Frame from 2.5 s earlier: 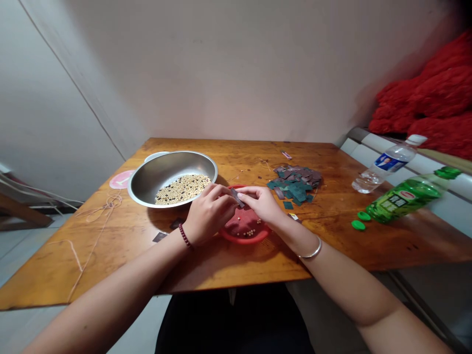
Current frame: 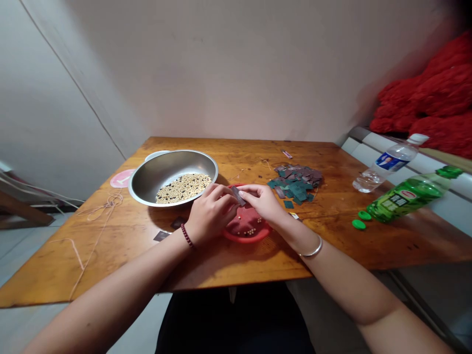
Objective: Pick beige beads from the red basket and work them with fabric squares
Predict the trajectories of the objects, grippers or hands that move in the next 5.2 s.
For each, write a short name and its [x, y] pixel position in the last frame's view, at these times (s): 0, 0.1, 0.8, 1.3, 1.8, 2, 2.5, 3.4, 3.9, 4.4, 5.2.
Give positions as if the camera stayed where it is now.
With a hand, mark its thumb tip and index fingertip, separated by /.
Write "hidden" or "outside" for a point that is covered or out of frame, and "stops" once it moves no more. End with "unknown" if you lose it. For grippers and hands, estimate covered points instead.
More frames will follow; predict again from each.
left hand: [236, 205]/[235, 205] [236, 204]/[233, 205] [235, 204]/[234, 204] [235, 203]/[234, 202] [234, 201]/[232, 200] [232, 199]/[230, 198] [232, 198]/[230, 197] [233, 200]/[231, 199] [232, 199]/[230, 197] [230, 197]/[228, 196] [234, 201]/[231, 200]

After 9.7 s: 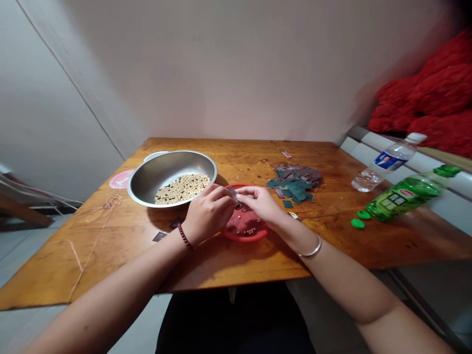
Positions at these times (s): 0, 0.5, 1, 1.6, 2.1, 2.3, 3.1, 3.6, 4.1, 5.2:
left hand: [234, 206]/[237, 206] [233, 205]/[233, 206] [233, 205]/[233, 206] [233, 204]/[232, 206] [232, 204]/[231, 204] [232, 204]/[232, 203] [232, 203]/[231, 202] [231, 202]/[230, 202] [230, 202]/[230, 201] [228, 198]/[228, 198]

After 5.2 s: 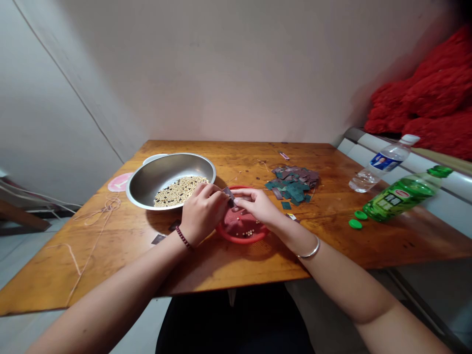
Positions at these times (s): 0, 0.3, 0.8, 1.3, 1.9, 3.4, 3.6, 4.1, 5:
right hand: [233, 201]/[227, 193] [232, 203]/[226, 198] [232, 205]/[229, 205] [232, 198]/[230, 200] stops

